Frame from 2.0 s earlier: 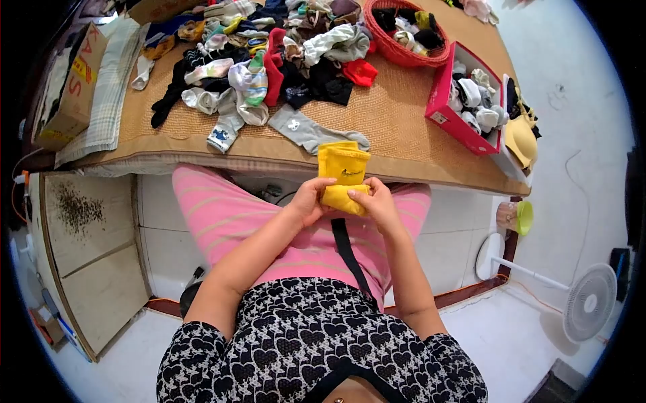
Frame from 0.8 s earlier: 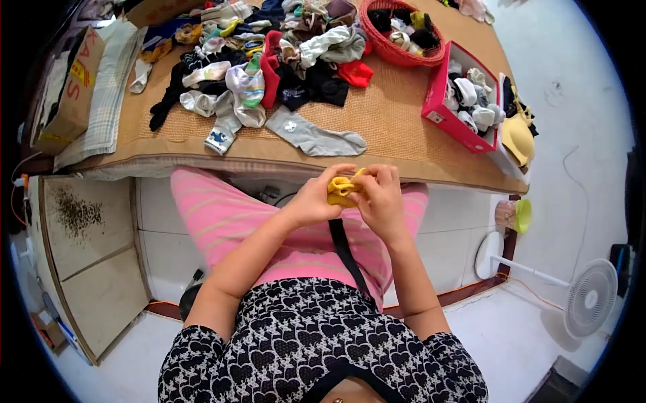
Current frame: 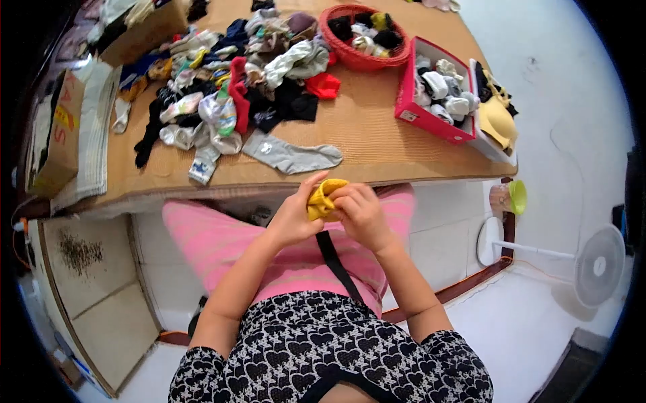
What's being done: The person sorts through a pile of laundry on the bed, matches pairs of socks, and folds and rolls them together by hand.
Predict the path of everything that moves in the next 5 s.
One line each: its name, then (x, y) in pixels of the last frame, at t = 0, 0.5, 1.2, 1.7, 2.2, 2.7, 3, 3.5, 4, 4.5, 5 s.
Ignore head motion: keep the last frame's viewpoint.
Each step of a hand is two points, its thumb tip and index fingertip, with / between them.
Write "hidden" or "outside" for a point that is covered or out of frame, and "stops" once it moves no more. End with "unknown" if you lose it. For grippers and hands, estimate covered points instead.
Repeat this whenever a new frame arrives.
yellow pair of socks: (325, 199) (326, 206) (311, 187) (335, 178) (463, 69) stops
plain white sock: (285, 63) (285, 63) (285, 63) (285, 63) (285, 63) (298, 67) (331, 158) (346, 134) stops
cream sock with pink cuff: hidden hidden hidden hidden hidden hidden hidden (261, 76) (264, 121) (264, 132) (264, 132)
pale lavender sock: (216, 114) (216, 114) (216, 114) (216, 114) (216, 114) (216, 114) (216, 114) (216, 114) (216, 114) (237, 103) (274, 124)
crimson red sock: (238, 95) (238, 95) (238, 95) (238, 95) (238, 95) (238, 95) (238, 95) (238, 95) (244, 95) (259, 98) (259, 98)
left hand: (322, 219)/(326, 174) (321, 204)/(331, 180) (307, 191)/(308, 179) (328, 188)/(327, 180) (285, 132)/(289, 121) (298, 85)/(296, 78) (326, 158)/(330, 150) (255, 87)/(250, 80) (256, 134)/(257, 130) (245, 100)/(246, 97) (217, 124)/(210, 120)
right hand: (336, 212)/(339, 203) (357, 212)/(347, 193) (334, 198)/(345, 182) (349, 176)/(361, 169) (419, 85)/(419, 82) (348, 144)/(351, 139) (340, 151)/(342, 140) (351, 144)/(355, 141) stops

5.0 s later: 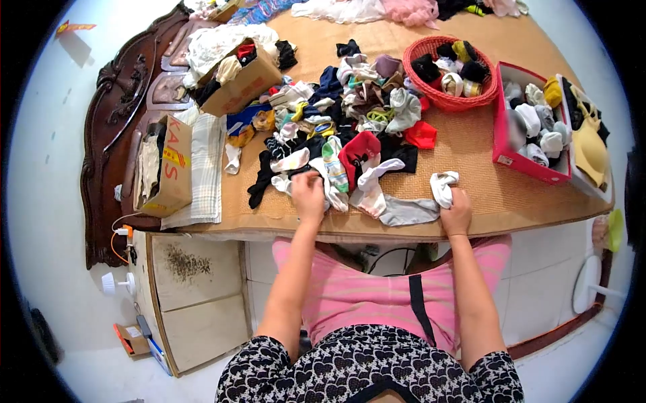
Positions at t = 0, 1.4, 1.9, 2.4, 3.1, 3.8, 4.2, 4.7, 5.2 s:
cream sock with pink cuff: (370, 198) (370, 198) (370, 198) (370, 198) (370, 198) (382, 174) (391, 166) (394, 207) (336, 198)
cream sock with pink cuff: (291, 161) (300, 212) (287, 187) (287, 189) (287, 189) (287, 189) (289, 187) (295, 191) (345, 215)
white XTEP socks: (334, 194) (342, 172) (359, 205) (342, 224) (320, 242) (282, 212) (276, 210) stops
left hand: (321, 180)/(314, 176) (278, 208)/(290, 198) (290, 193)/(279, 192) (345, 223)/(348, 223) (344, 233)/(345, 235) (324, 198)/(334, 193) (279, 187)/(278, 194) (291, 199)/(295, 188) (338, 208)/(341, 188)
right hand: (446, 197)/(449, 193) (382, 180)/(381, 169) (406, 191)/(407, 181) (406, 181)/(405, 175) (375, 200)/(371, 190) (391, 187)/(393, 173) (408, 162)/(408, 159) (398, 186)/(390, 195) (343, 193)/(346, 191)

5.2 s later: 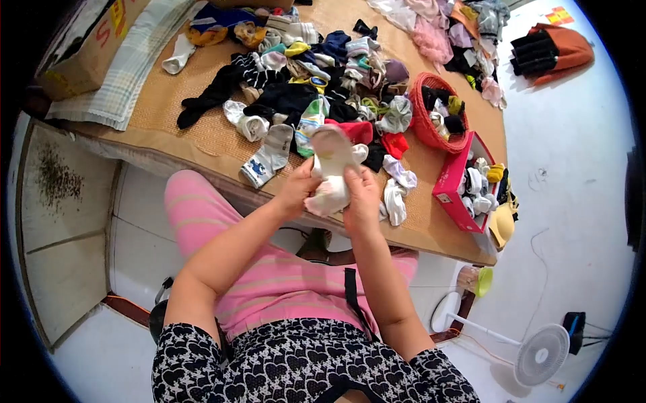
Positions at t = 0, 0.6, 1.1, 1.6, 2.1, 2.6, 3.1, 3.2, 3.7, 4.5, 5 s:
cream sock with pink cuff: (332, 168) (316, 181) (346, 193) (356, 178) (338, 189) (337, 191) (344, 196) (346, 199) (344, 195) (354, 194) (349, 198)
cream sock with pink cuff: (326, 188) (317, 187) (340, 201) (351, 186) (335, 192) (336, 193) (341, 200) (342, 203) (343, 199) (351, 198) (345, 202)
left hand: (326, 178)/(331, 157) (321, 169)/(326, 159) (342, 200)/(348, 190) (330, 178)/(355, 216) (338, 196)/(347, 194) (336, 201)/(344, 197) (340, 218)/(351, 195) (340, 218)/(353, 196) (336, 209)/(346, 194) (335, 198)/(344, 192) (336, 190)/(340, 191)
right hand: (351, 168)/(347, 166) (318, 201)/(322, 197) (363, 181)/(359, 173) (355, 213)/(356, 201) (342, 208)/(351, 203) (347, 218)/(349, 210) (347, 220)/(362, 198) (339, 221)/(348, 197) (352, 205)/(357, 197) (347, 213)/(358, 199) (353, 201)/(350, 193)

